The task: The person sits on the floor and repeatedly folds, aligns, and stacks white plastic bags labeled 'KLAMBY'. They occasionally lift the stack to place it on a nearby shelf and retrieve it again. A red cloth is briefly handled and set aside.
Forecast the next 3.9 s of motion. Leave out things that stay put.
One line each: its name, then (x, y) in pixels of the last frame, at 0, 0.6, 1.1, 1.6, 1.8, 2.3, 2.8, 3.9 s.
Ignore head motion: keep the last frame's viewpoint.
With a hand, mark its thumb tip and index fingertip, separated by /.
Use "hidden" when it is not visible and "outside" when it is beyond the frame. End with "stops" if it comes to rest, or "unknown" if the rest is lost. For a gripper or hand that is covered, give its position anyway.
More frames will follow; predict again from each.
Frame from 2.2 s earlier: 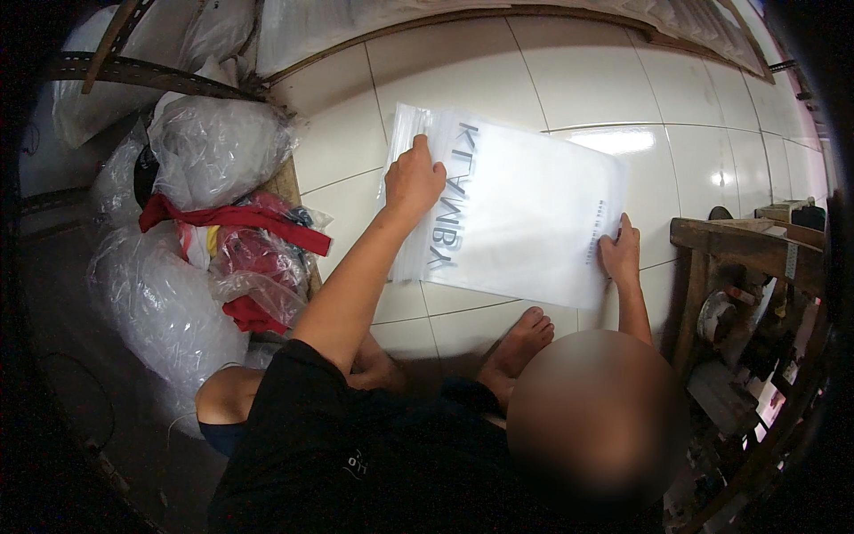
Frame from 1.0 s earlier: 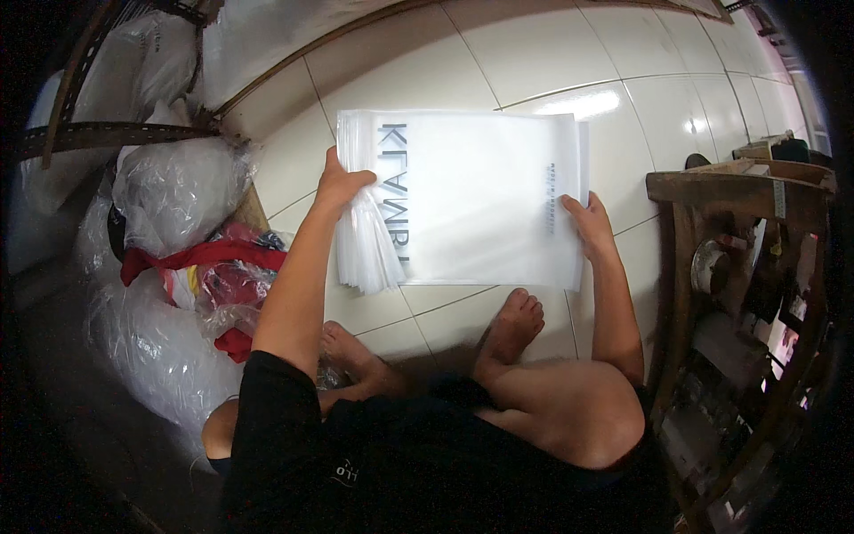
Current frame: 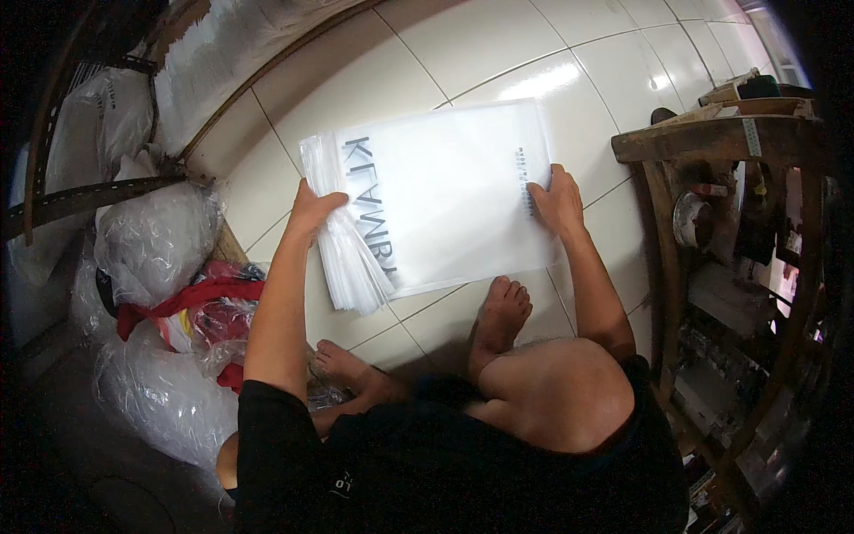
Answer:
left hand: (344, 198)/(327, 180) (344, 195)/(325, 180) (341, 199)/(320, 179) (342, 198)/(322, 179) (341, 199)/(323, 180) (350, 186)/(317, 179) (360, 196)/(298, 166) (352, 202)/(323, 183)
right hand: (535, 186)/(551, 176) (509, 203)/(513, 192) (529, 186)/(547, 176) (512, 193)/(529, 174) (523, 184)/(543, 169) (541, 188)/(550, 184) (545, 187)/(549, 167) (534, 191)/(536, 174)

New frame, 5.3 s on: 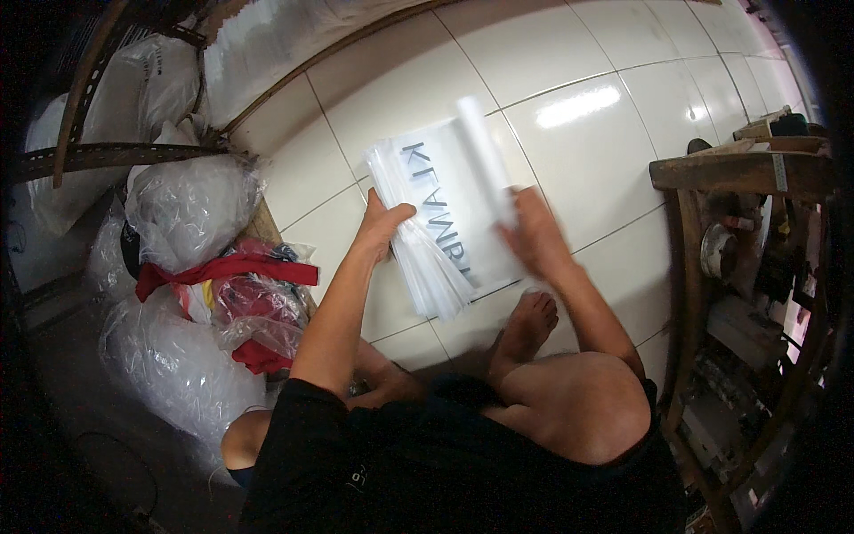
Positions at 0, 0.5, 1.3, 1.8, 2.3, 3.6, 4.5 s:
stack of white KLAMBY plastic bags: (447, 214) (443, 216) (478, 143) (477, 146) (439, 177) (492, 157) (467, 194)
left hand: (414, 208)/(393, 188) (427, 201)/(395, 186) (468, 194)/(391, 157) (462, 200)/(422, 162) (466, 196)/(446, 173) (456, 203)/(436, 173) (401, 175)/(400, 176)
right hand: (499, 229)/(511, 190) (478, 214)/(483, 184) (567, 171)/(552, 41) (344, 211)/(324, 64) (378, 169)/(381, 36) (496, 230)/(527, 182) (539, 179)/(544, 177)

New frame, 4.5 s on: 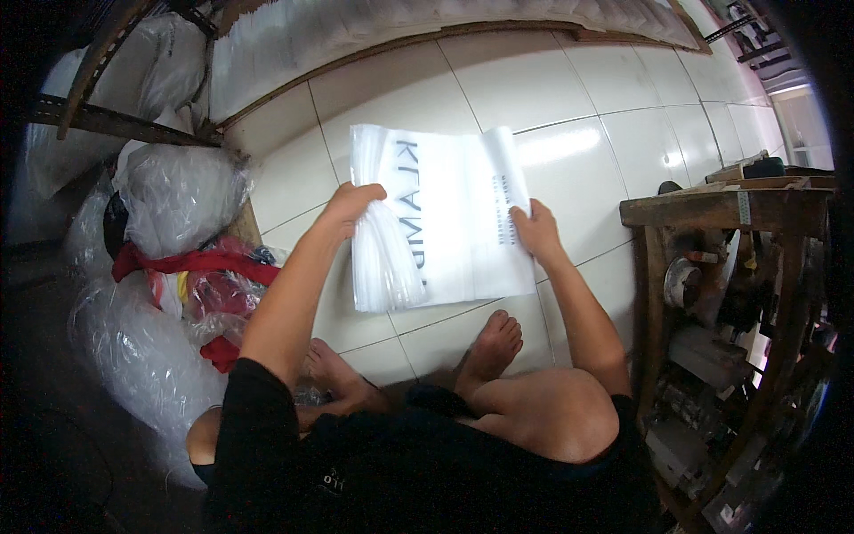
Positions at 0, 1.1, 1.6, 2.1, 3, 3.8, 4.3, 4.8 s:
stack of white KLAMBY plastic bags: (444, 218) (461, 222) (456, 225) (457, 222) stops
left hand: (385, 193)/(383, 194) (369, 207)/(362, 206) (369, 210)/(358, 209) (547, 238)/(538, 196) (444, 219)/(415, 191) (427, 180)/(398, 151) (398, 198)/(334, 173) (389, 200)/(343, 171)
right hand: (513, 209)/(517, 208) (565, 217)/(573, 201) (508, 253)/(529, 213) (507, 257)/(520, 215) (501, 196)/(511, 155) (507, 192)/(514, 154) (549, 211)/(571, 206) (544, 210)/(562, 205)

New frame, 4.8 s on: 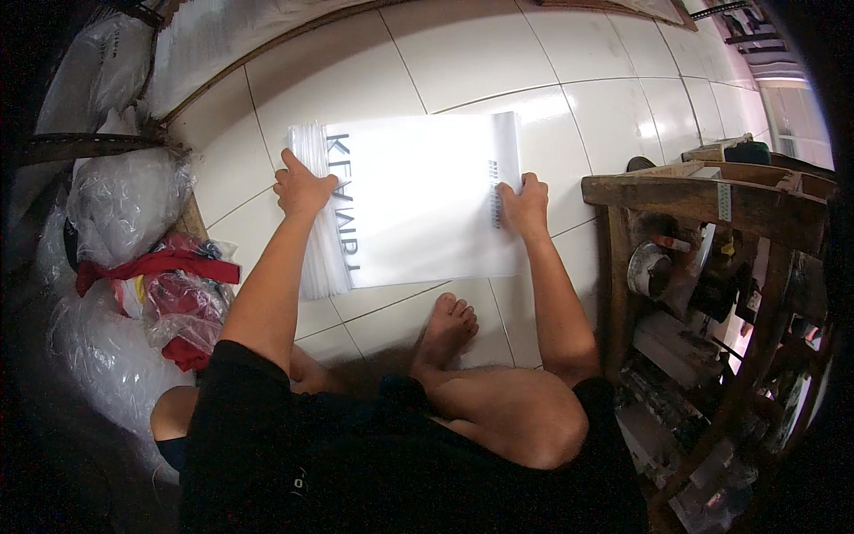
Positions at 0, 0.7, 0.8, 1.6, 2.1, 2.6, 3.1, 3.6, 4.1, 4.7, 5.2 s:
stack of white KLAMBY plastic bags: (410, 202) (409, 202) (408, 202) (401, 202) (372, 176) hidden hidden hidden hidden hidden hidden
left hand: (332, 181)/(285, 153) (327, 179)/(291, 160) (327, 179)/(292, 161) (328, 183)/(295, 163) (317, 184)/(280, 164) (155, 112)/(137, 81) unknown
right hand: (501, 187)/(522, 182) (498, 188)/(510, 188) (498, 188)/(508, 188) (507, 196)/(508, 191) (522, 187)/(522, 183) unknown

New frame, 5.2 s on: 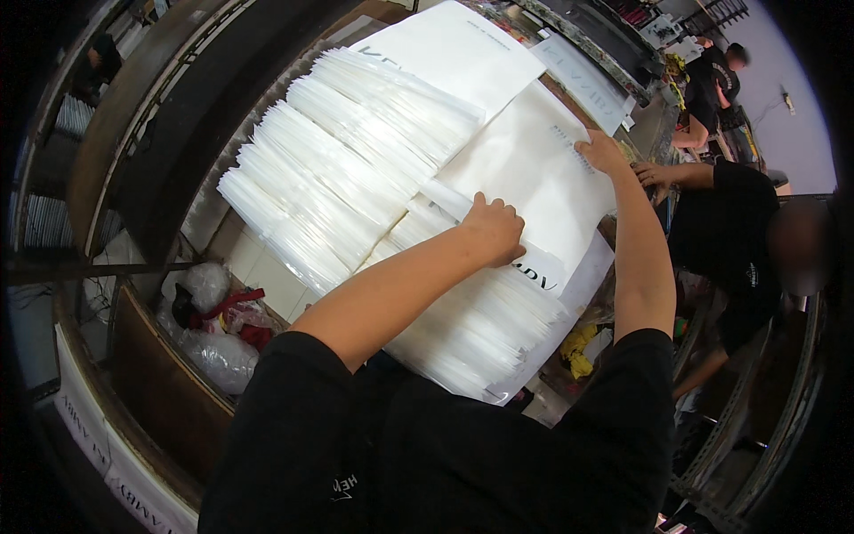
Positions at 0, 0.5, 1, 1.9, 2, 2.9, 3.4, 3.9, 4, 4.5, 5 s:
stack of white KLAMBY plastic bags: (527, 194) (508, 204) (497, 211) (172, 309) (172, 309) hidden hidden hidden hidden hidden hidden
left hand: (522, 251)/(513, 228) (488, 301)/(477, 265) (478, 302)/(476, 265) (244, 259)/(247, 261) (223, 273)/(227, 276) (87, 145)/(91, 138) unknown
right hand: (578, 146)/(583, 136) (573, 153)/(579, 143) (573, 151)/(585, 131) (461, 48)/(470, 36) (276, 74)/(289, 58) unknown

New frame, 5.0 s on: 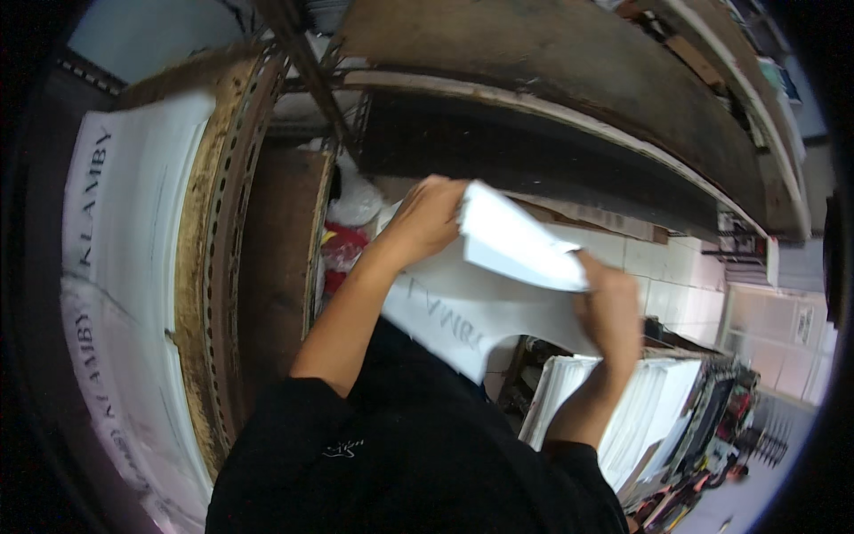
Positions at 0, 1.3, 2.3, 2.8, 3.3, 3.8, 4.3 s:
stack of white KLAMBY plastic bags: (480, 280) (467, 272) (450, 283) stops
red cloth: hidden (349, 230) (417, 245) (406, 250) (404, 246) (405, 250) (400, 245)
left hand: (462, 213)/(474, 201) (328, 218)/(329, 213) (403, 253)/(415, 251) (395, 257)/(392, 255) (379, 255)/(382, 255) (391, 256)/(393, 251) (375, 257)/(376, 251)
right hand: (585, 290)/(575, 261) (512, 283)/(518, 280) (412, 250)/(410, 251) (409, 251)/(408, 253) (418, 244)/(414, 247) (403, 261)/(404, 257) (415, 252)/(415, 257)

